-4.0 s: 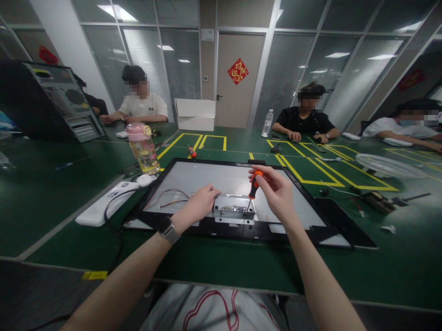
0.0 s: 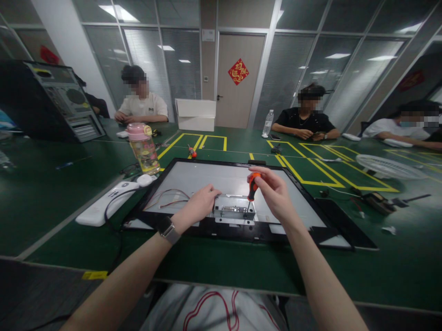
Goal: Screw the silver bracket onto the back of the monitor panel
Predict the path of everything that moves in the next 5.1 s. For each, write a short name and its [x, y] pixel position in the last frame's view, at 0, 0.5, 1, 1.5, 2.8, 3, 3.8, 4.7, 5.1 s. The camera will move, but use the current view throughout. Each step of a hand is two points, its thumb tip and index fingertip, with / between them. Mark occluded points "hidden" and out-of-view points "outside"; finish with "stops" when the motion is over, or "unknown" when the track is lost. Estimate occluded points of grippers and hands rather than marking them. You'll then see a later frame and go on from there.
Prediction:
orange and black screwdriver: [252, 192] [251, 192] [251, 191] [253, 186] [236, 193] [235, 195] [237, 197] [236, 193] [281, 170]
right hand: [256, 178]/[251, 172] [252, 181]/[249, 170] [256, 178]/[249, 170] [253, 179]/[257, 162] [248, 179]/[241, 172] [242, 185]/[240, 177] [244, 184]/[241, 181] [238, 188]/[239, 167] [281, 166]/[296, 152]

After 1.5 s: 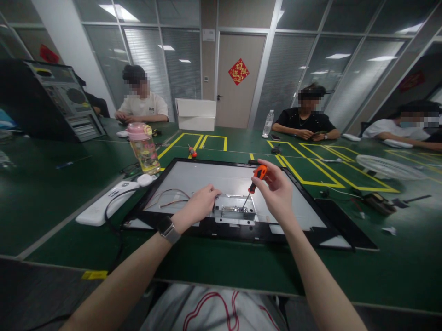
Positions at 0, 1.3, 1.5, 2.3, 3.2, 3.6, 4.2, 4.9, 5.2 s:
orange and black screwdriver: [253, 187] [236, 193] [236, 196] [237, 197] [236, 193] [281, 170] [285, 187] [287, 201] [287, 201]
silver metal bracket: [235, 210] [235, 210] [235, 210] [235, 210] [235, 210] [235, 210] [235, 210] [233, 208] [233, 199]
left hand: [214, 197]/[221, 195] [213, 197]/[221, 194] [214, 197]/[222, 195] [214, 197]/[221, 195] [213, 197]/[222, 195] [213, 197]/[221, 195] [211, 195]/[219, 194] [216, 212]/[221, 195] [217, 202]/[221, 185]
right hand: [253, 179]/[257, 163] [249, 180]/[241, 172] [243, 185]/[240, 177] [245, 184]/[242, 182] [238, 188]/[239, 167] [282, 166]/[297, 152] [272, 190]/[270, 184] [248, 216]/[243, 198] [247, 208]/[242, 189]

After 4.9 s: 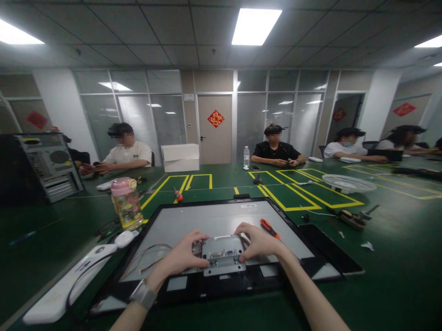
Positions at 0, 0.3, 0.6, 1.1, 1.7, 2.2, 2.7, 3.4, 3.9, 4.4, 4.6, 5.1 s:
silver metal bracket: [223, 255] [222, 244] [221, 240] [223, 253] [224, 256] stops
left hand: [207, 264]/[211, 240] [207, 251]/[209, 229] [207, 248]/[207, 228] [206, 264]/[211, 236] [211, 265]/[213, 266] [212, 266]/[217, 273] [212, 266]/[217, 274] [211, 262]/[217, 262] [212, 248]/[212, 257] [210, 262]/[216, 269] [211, 264]/[214, 272] [208, 266]/[211, 274]
right hand: [242, 262]/[234, 239] [239, 252]/[231, 229] [238, 246]/[232, 223] [245, 261]/[234, 234] [246, 263]/[233, 233] [246, 263]/[234, 234] [245, 263]/[236, 239] [243, 262]/[234, 239] [243, 262]/[234, 240] [242, 261]/[235, 239] [242, 260]/[234, 239] [258, 236]/[255, 226]

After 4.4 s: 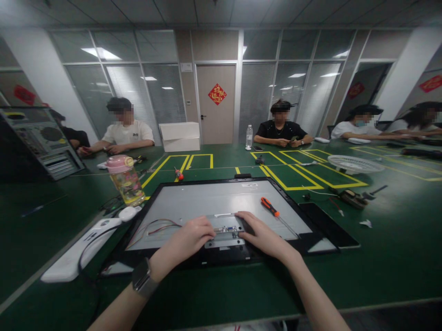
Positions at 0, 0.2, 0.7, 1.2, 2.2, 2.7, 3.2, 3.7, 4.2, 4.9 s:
orange and black screwdriver: [274, 212] [274, 212] [274, 212] [275, 212] [217, 209] [222, 208] [222, 208] [216, 207] [214, 206] [208, 203]
left hand: [210, 234]/[215, 241] [211, 236]/[213, 243] [208, 238]/[210, 245] [209, 237]/[209, 246] [220, 198]/[214, 186] [223, 202]/[219, 188] [223, 202]/[219, 188] [219, 199]/[215, 186] [217, 196]/[212, 184] [211, 193]/[205, 181]
right hand: [241, 234]/[234, 215] [241, 234]/[233, 215] [257, 213]/[254, 204] [283, 218]/[282, 221] [243, 205]/[242, 208] [242, 209]/[240, 211] [242, 210]/[240, 212] [235, 234]/[232, 228] [231, 236]/[233, 232] [238, 233]/[235, 236]

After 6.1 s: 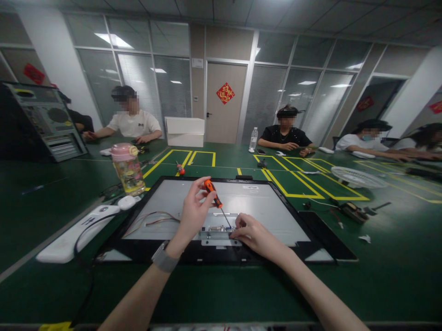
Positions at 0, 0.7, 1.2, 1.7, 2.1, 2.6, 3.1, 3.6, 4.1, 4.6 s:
orange and black screwdriver: [218, 202] [217, 201] [216, 201] [217, 201] [217, 202] [217, 202] [224, 208] [228, 211] [234, 210] [236, 209]
left hand: [215, 192]/[210, 180] [214, 191]/[209, 178] [213, 191]/[208, 177] [214, 190]/[208, 178] [214, 191]/[209, 178] [215, 192]/[210, 179] [224, 200]/[221, 186] [229, 204]/[227, 189] [237, 208]/[237, 193] [241, 193]/[244, 194]
right hand: [236, 235]/[230, 240] [240, 223]/[238, 227] [242, 218]/[242, 216] [236, 235]/[231, 238] [235, 236]/[231, 240] [235, 235]/[234, 240] [236, 236]/[235, 241] [236, 235]/[236, 241] [236, 236]/[236, 222] [243, 241]/[232, 214]

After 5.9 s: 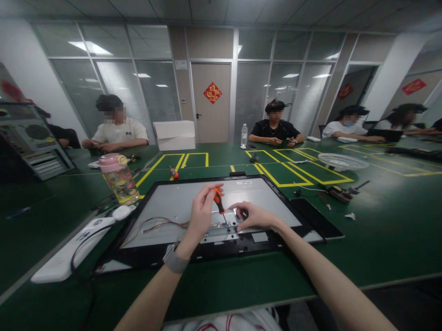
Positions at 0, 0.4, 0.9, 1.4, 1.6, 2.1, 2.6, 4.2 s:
left hand: [217, 189]/[223, 188] [219, 190]/[225, 185] [220, 189]/[226, 189] [219, 191]/[224, 185] [226, 194]/[225, 189] [223, 192]/[224, 188] [221, 191]/[223, 189] unknown

